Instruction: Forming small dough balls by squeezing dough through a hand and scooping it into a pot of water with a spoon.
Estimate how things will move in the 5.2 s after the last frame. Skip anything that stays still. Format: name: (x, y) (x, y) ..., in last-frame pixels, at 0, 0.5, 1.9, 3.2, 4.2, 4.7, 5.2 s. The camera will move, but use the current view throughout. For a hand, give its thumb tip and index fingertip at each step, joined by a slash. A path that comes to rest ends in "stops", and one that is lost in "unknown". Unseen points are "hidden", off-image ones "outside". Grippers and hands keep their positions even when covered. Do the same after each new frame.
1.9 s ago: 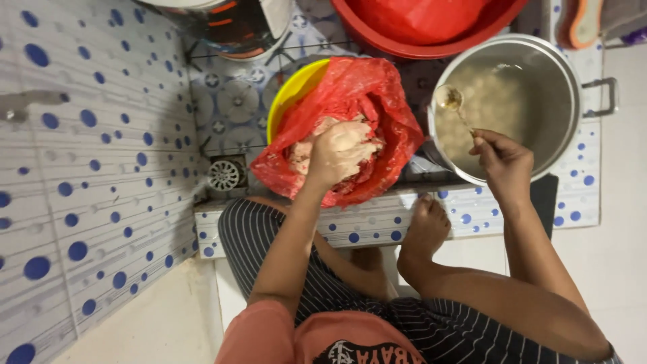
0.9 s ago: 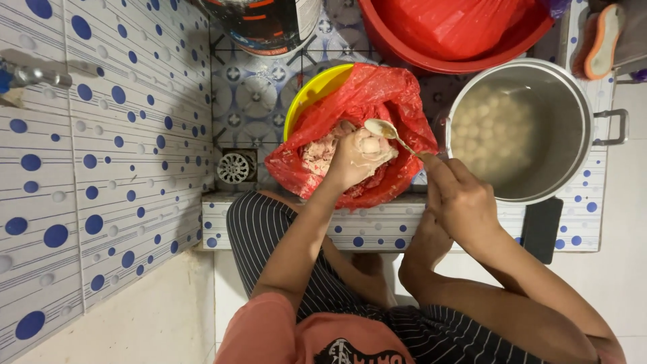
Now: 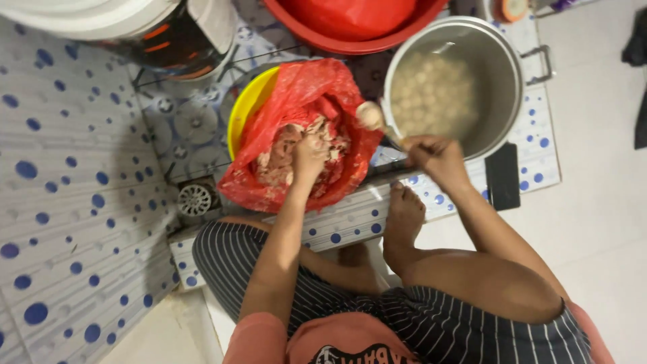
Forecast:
small gold spoon: (382, 127) (460, 90) (356, 154) (361, 152) (364, 141) (359, 118) (321, 136)
small pale dough ball: (369, 116) (454, 78) hidden hidden hidden hidden hidden
small pale dough ball: hidden hidden hidden (294, 143) (300, 143) (302, 147) (305, 150)
left hand: (325, 141)/(321, 142) (323, 166)/(305, 146) (306, 134)/(299, 133) (323, 139)/(312, 139) (320, 140)/(317, 130) (319, 151)/(312, 149) (328, 149)/(321, 145)
right hand: (411, 151)/(403, 145) (469, 116)/(468, 112) (378, 174)/(374, 168) (382, 173)/(378, 165) (386, 163)/(382, 156) (386, 143)/(381, 135) (367, 158)/(357, 155)

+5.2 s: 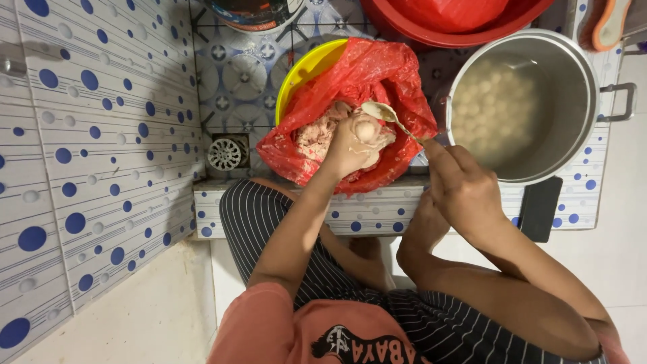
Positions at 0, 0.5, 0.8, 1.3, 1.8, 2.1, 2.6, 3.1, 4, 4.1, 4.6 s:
small gold spoon: (394, 120) (388, 135) (400, 144) (519, 125) (414, 151) (405, 161) (485, 121) (467, 109) (490, 116) (487, 120) (452, 121)
small pale dough ball: (365, 130) (370, 128) (387, 131) (512, 115) hidden hidden hidden hidden hidden hidden hidden
left hand: (388, 136)/(383, 130) (381, 135)/(377, 132) (379, 139)/(376, 130) (362, 145)/(354, 134) (343, 129)/(349, 124) (400, 144)/(404, 133) (379, 118)/(363, 118) (368, 133)/(341, 121) (349, 113)/(349, 108) (360, 125)/(353, 112) (351, 108)/(359, 105)
right hand: (437, 154)/(427, 148) (415, 160)/(406, 151) (432, 165)/(423, 158) (523, 151)/(523, 141) (429, 168)/(423, 161) (412, 169)/(407, 164) (498, 154)/(497, 148) (487, 127)/(483, 122) (505, 146)/(501, 135) (502, 149)/(499, 139) (473, 151)/(471, 140)

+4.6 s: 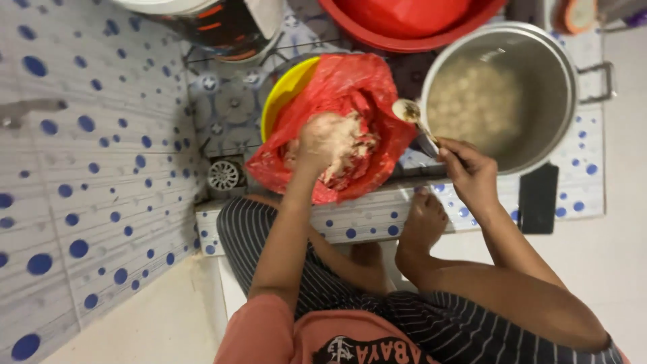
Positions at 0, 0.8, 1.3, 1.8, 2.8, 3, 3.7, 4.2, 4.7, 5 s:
small gold spoon: (418, 122) (410, 124) (411, 123) (388, 122) (395, 141) (459, 122) (385, 169) (389, 185) stops
small pale dough ball: hidden (336, 133) (343, 130) (352, 135) (383, 129) (449, 109) hidden hidden hidden hidden
left hand: (328, 121)/(337, 117) (361, 138)/(358, 126) (351, 132)/(354, 132) (377, 140)/(372, 124) (361, 138)/(359, 137) (350, 140)/(346, 143) (370, 135)/(366, 130) (339, 141)/(338, 132) (332, 125)/(327, 119) (356, 133)/(351, 124)
right hand: (442, 150)/(438, 139) (433, 151)/(428, 140) (435, 151)/(431, 138) (423, 149)/(415, 143) (427, 166)/(419, 156) (474, 146)/(470, 139) (411, 178)/(403, 174) (413, 195)/(405, 193) (415, 200)/(408, 196) (420, 199)/(412, 193)

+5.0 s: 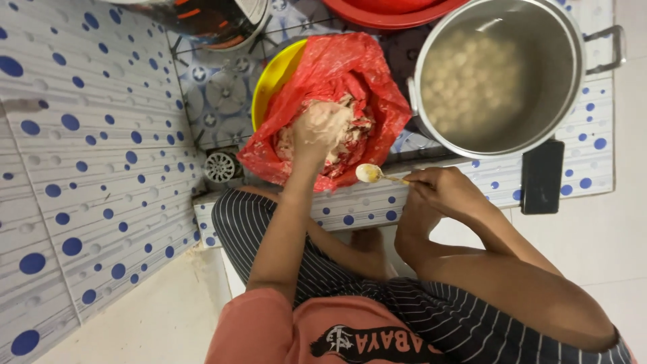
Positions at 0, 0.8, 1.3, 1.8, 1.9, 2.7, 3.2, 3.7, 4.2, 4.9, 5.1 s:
small gold spoon: (382, 177) (379, 176) (379, 176) (379, 176) (384, 167) (369, 110) (371, 126) (485, 84) (414, 102) (401, 125) (409, 130)
small pale dough ball: hidden (336, 115) (341, 114) (337, 118) (339, 113) (351, 120) (358, 120) (477, 75) hidden hidden hidden
left hand: (343, 119)/(338, 110) (358, 112)/(356, 104) (366, 117)/(352, 118) (365, 118)/(359, 117) (364, 120)/(358, 117) (353, 98)/(361, 102) (366, 126)/(358, 105) (355, 127)/(351, 129) (367, 110)/(352, 111) (338, 144)/(331, 136) (336, 159)/(329, 138)
right hand: (415, 185)/(407, 179) (413, 184)/(403, 179) (414, 184)/(403, 177) (416, 183)/(404, 177) (420, 179)/(410, 170) (418, 139)/(403, 130) (402, 147)/(395, 141) (499, 108)/(496, 100) (447, 125)/(443, 126) (430, 146)/(423, 138) (442, 151)/(434, 143)

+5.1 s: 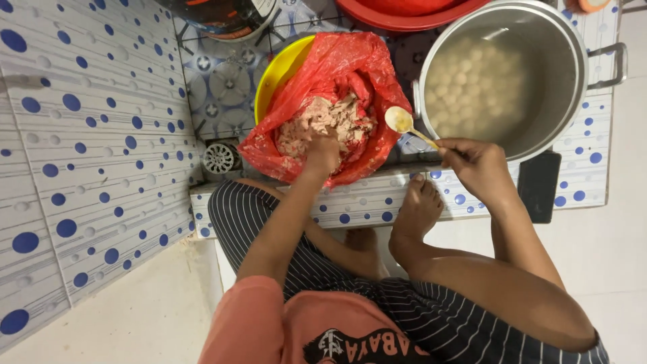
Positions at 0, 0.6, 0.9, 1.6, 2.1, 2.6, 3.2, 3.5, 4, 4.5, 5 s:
small gold spoon: (410, 129) (412, 137) (404, 142) (409, 136) (417, 133) (477, 104) (468, 77) (524, 64) (497, 80) (483, 87) (477, 83)
left hand: (335, 155)/(329, 134) (327, 146)/(329, 138) (326, 147)/(331, 135) (330, 136)/(333, 109) (344, 124)/(328, 98) (328, 101)/(327, 91) (336, 98)/(333, 102) (340, 115)/(330, 107) (319, 119)/(324, 119) (347, 110)/(339, 100) (348, 107)/(348, 96)
right hand: (442, 152)/(434, 143) (442, 159)/(434, 152) (433, 160)/(425, 153) (440, 157)/(433, 149) (448, 157)/(443, 148) (498, 135)/(496, 128) (490, 96)/(484, 87) (533, 90)/(529, 82) (511, 104)/(510, 98) (496, 116)/(493, 109) (489, 117)/(487, 109)

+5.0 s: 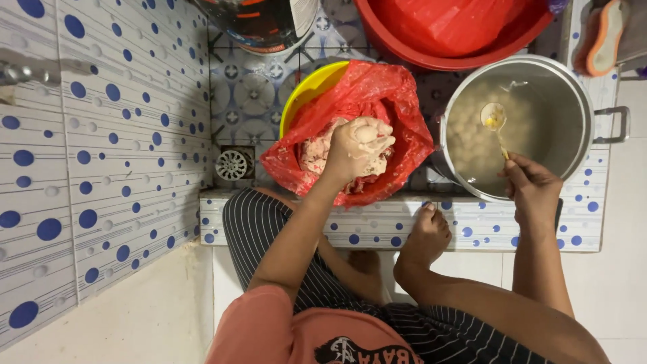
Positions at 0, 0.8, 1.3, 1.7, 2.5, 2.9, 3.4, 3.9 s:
small gold spoon: (498, 131) (432, 129) (389, 142) (407, 158) (549, 136) (525, 148) (460, 132) (509, 124)
small pale dough ball: (365, 133) (372, 138) (371, 136) (396, 145) hidden hidden hidden hidden
left hand: (379, 137)/(380, 127) (390, 146)/(386, 131) (392, 147)/(384, 141) (381, 146)/(384, 127) (337, 165)/(332, 140) (350, 133)/(346, 139) (355, 154)/(343, 139) (349, 146)/(346, 139)
right hand: (508, 163)/(506, 156) (465, 165)/(458, 153) (421, 168)/(412, 160) (432, 180)/(427, 172) (544, 163)/(545, 156) (524, 175)/(524, 170) (477, 152)/(471, 145) (517, 151)/(514, 144)

